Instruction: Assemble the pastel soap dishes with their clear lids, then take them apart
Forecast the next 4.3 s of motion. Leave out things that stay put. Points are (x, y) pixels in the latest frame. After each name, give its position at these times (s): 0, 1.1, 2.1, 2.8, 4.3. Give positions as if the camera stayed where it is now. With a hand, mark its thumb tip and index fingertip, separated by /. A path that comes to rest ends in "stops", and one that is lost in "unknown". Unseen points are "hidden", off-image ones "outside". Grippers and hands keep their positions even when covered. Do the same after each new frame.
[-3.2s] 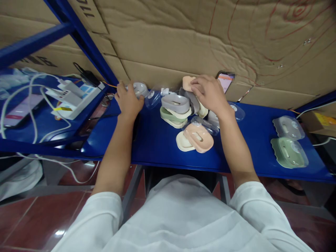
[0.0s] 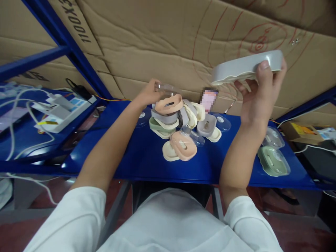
grey wavy-edged soap dish: (247, 67) (192, 81) (129, 91) (136, 105) (135, 106)
clear lid with sticker: (165, 90) hidden (156, 102) stops
cream wavy drip tray: (239, 78) (191, 90) hidden (239, 132) (237, 133)
clear lid with sticker: (276, 160) (276, 160) (276, 160) (276, 160) (236, 126)
left hand: (164, 91)/(161, 83) (170, 87)/(178, 83) (136, 90)/(129, 92) (138, 114)/(132, 105) (139, 115)/(131, 106)
right hand: (259, 66)/(269, 46) (193, 80)/(209, 58) unknown

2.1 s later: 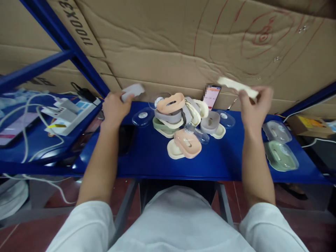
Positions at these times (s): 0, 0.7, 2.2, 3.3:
grey wavy-edged soap dish: (132, 92) (140, 106) stops
green wavy-edged soap dish: (281, 156) (281, 156) (281, 156) (229, 112)
clear lid with sticker: (284, 155) (284, 155) (241, 123) hidden
left hand: (140, 91)/(133, 93) (142, 114)/(136, 106) (143, 115)/(135, 107) (157, 116)/(159, 110)

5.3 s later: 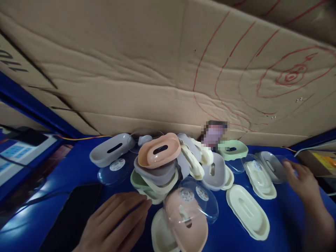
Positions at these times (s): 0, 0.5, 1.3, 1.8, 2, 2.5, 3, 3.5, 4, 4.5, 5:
grey wavy-edged soap dish: (271, 167) (263, 163) (236, 148) stops
peach oval soap dish: (186, 220) (186, 220) (188, 213) (195, 204) (193, 212) (187, 217) (185, 232) (190, 247) (190, 241) (189, 236) (185, 236)
cream oval drip tray: (164, 232) (164, 232) (170, 235) (183, 234) (185, 233) hidden hidden hidden hidden hidden hidden
clear oval lid with sticker: (201, 199) (201, 199) (201, 199) (201, 199) (201, 199) (201, 199) (201, 194) (197, 195) (197, 192) (199, 193) (193, 237)
left hand: (138, 210)/(156, 200) (146, 216)/(163, 208) (172, 232)/(180, 229) (174, 246)/(179, 245) (173, 238)/(183, 239) (174, 235)/(181, 232) outside/(180, 249) outside outside outside outside/(193, 241)

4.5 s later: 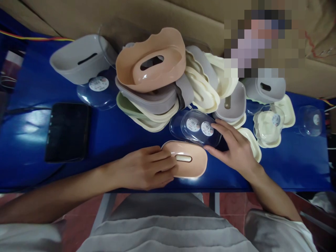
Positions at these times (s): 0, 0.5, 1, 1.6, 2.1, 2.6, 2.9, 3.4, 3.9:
peach oval soap dish: (184, 159) (181, 159) (184, 157) (184, 159) (184, 158) (306, 160) (301, 160) (307, 162) (307, 162)
clear oval lid with sticker: (201, 129) (188, 160) (186, 158) (188, 158) (188, 158) (318, 163) (308, 161) (315, 164) (315, 164)
clear oval lid with sticker: (187, 126) (187, 126) (187, 126) (187, 126) (187, 126) (187, 126) (187, 126) (183, 144) (182, 143)
grey oval soap dish: (230, 102) (230, 102) (230, 102) (230, 102) (230, 102) (230, 102) (230, 102) (230, 102) (252, 122)
left hand: (174, 173)/(176, 169) (172, 170)/(188, 163) (173, 175)/(189, 156) (174, 174)/(189, 151) (176, 174)/(189, 151) (173, 160)/(185, 151) (173, 158)/(187, 149) (171, 156)/(180, 149) (162, 152)/(179, 149)
right hand: (205, 146)/(211, 125) (198, 179)/(195, 154) (192, 171)/(180, 158) (192, 176)/(180, 163) (193, 167)/(180, 164) (283, 172)/(335, 172) (279, 160)/(319, 161) (225, 144)/(239, 123) (248, 149)/(254, 137)

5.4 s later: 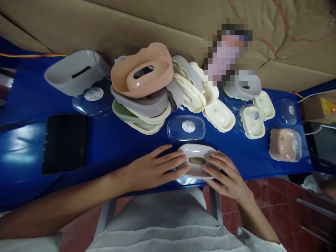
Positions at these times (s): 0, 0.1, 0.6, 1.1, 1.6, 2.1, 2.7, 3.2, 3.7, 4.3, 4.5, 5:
grey wavy-edged soap dish: (245, 86) (245, 86) (245, 86) (245, 86) (245, 86) (245, 86) (245, 86) (245, 86) (245, 86) (236, 110) (201, 146) (181, 142)
clear oval lid with sticker: (186, 128) (186, 128) (185, 125) (190, 130) (183, 147) (195, 145) (305, 149) (308, 147) stops
grey oval soap dish: (197, 160) (198, 160) (182, 157) (182, 151) (180, 149) (193, 147) (302, 150) (305, 147) stops
cream drip tray: (219, 115) (219, 115) (219, 115) (219, 115) (219, 115) (219, 115) (219, 115) (219, 115) (199, 145) (183, 150) (174, 148) hidden
left hand: (174, 171)/(186, 169) (174, 171)/(186, 169) (173, 174)/(173, 169) (169, 163)/(179, 158) (170, 162)/(184, 144) (171, 166)/(183, 152) (169, 161)/(181, 157) (169, 159)/(179, 155) (166, 159)/(184, 156) (167, 159)/(174, 161) (165, 157)/(180, 159) (168, 157)/(178, 149)
right hand: (206, 179)/(203, 168) (202, 183)/(202, 168) (202, 144)/(191, 133) (200, 148)/(196, 132) (185, 165)/(176, 151) (202, 165)/(198, 150) (292, 149)/(309, 148) (234, 140)/(234, 126) (228, 113)/(225, 104) (230, 127)/(236, 119) (202, 164)/(199, 157) (188, 160)/(177, 154)

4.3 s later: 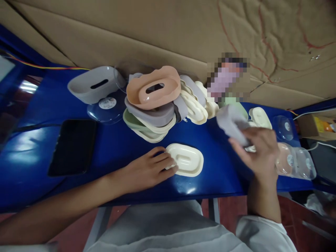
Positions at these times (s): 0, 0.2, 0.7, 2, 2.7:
clear lid with sticker: (250, 132) (250, 132) (250, 132) (251, 137) (182, 154)
grey wavy-edged soap dish: (235, 125) (202, 157) (182, 152) (184, 152) (181, 156)
cream drip tray: (184, 160) (177, 158) hidden hidden hidden
left hand: (169, 168)/(175, 170) (167, 166)/(181, 169) (170, 166)/(180, 159) stops
right hand: (229, 140)/(235, 133) (203, 174)/(200, 167) (188, 170)/(179, 164) (242, 147)/(249, 137) (188, 173)/(179, 165)

